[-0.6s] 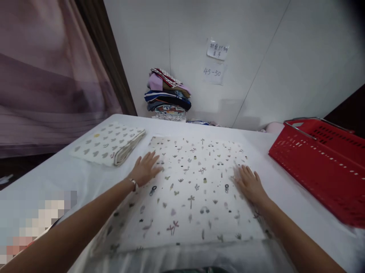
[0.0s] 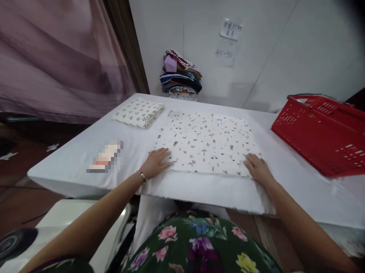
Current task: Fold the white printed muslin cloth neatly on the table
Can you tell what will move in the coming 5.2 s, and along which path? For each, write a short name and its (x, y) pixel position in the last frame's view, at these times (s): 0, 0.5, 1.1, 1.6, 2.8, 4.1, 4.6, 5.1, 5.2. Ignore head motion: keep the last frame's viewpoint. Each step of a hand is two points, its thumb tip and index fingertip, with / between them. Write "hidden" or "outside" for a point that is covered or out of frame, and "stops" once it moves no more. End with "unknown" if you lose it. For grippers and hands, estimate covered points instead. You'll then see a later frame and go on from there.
left hand: (171, 163)/(171, 153) (172, 166)/(175, 163) (175, 167)/(176, 166) (176, 173)/(178, 164) (174, 163)/(175, 165) (179, 168)/(180, 168) (176, 167)/(178, 167) (176, 163)/(177, 165) (176, 163)/(177, 165)
right hand: (246, 162)/(245, 156) (218, 173)/(213, 169) (217, 174)/(213, 168) (219, 169)/(213, 166) (220, 167)/(216, 165) (219, 172)/(216, 171) (217, 172)/(215, 172) (204, 168)/(201, 167) (204, 168)/(201, 168)

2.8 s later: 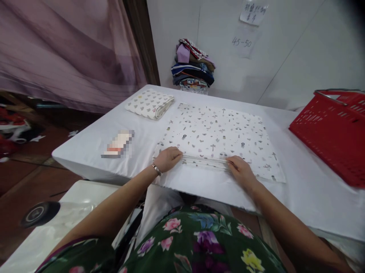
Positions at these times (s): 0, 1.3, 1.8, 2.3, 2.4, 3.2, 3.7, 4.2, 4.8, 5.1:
left hand: (182, 155)/(183, 158) (186, 161)/(187, 161) (183, 159)/(186, 160) (185, 155)/(185, 157) (184, 155)/(185, 157) (199, 162)/(199, 163) (198, 162)/(198, 163) (197, 158)/(201, 158) (198, 165)/(198, 165) (199, 167)/(197, 165)
right hand: (229, 164)/(224, 161) (228, 168)/(224, 167) (226, 169)/(223, 168) (212, 163)/(209, 162) (212, 163)/(209, 163) (209, 167)/(210, 163) (214, 164)/(210, 162) (216, 161)/(211, 159) (214, 168)/(212, 168) (214, 169)/(213, 169)

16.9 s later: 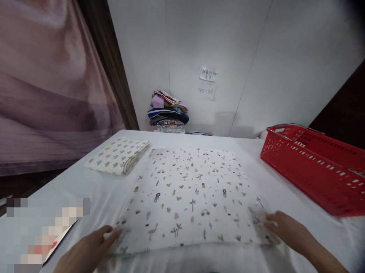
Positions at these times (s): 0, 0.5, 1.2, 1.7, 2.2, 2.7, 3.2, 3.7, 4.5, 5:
white printed muslin cloth: (193, 182) (191, 183) (194, 188) (194, 187) (194, 184) (194, 182) (194, 182) (194, 182) (196, 189) (197, 191)
left hand: (118, 228)/(115, 231) (150, 206)/(151, 189) (155, 151)/(151, 150) (156, 147)/(153, 149) (157, 148)/(154, 145) (167, 154)/(163, 150) (165, 155)/(163, 150) (163, 176)/(161, 167) (170, 247)/(173, 238) (171, 237)/(172, 234)
right hand: (264, 220)/(265, 222) (220, 161)/(222, 156) (231, 153)/(234, 153) (233, 148)/(234, 149) (230, 148)/(233, 145) (216, 154)/(217, 150) (220, 160)/(223, 155) (227, 172)/(229, 165) (212, 245)/(206, 233) (213, 235)/(208, 232)

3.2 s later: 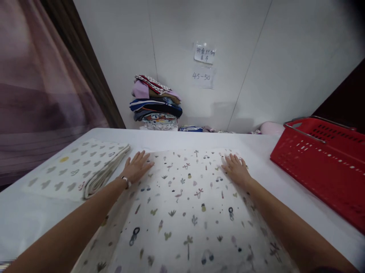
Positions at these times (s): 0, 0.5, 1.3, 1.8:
white printed muslin cloth: (190, 202) (190, 202) (195, 230) (196, 235)
left hand: (151, 165)/(150, 156) (146, 199)/(145, 183) outside outside
right hand: (224, 167)/(226, 159) (234, 185)/(235, 173) outside outside

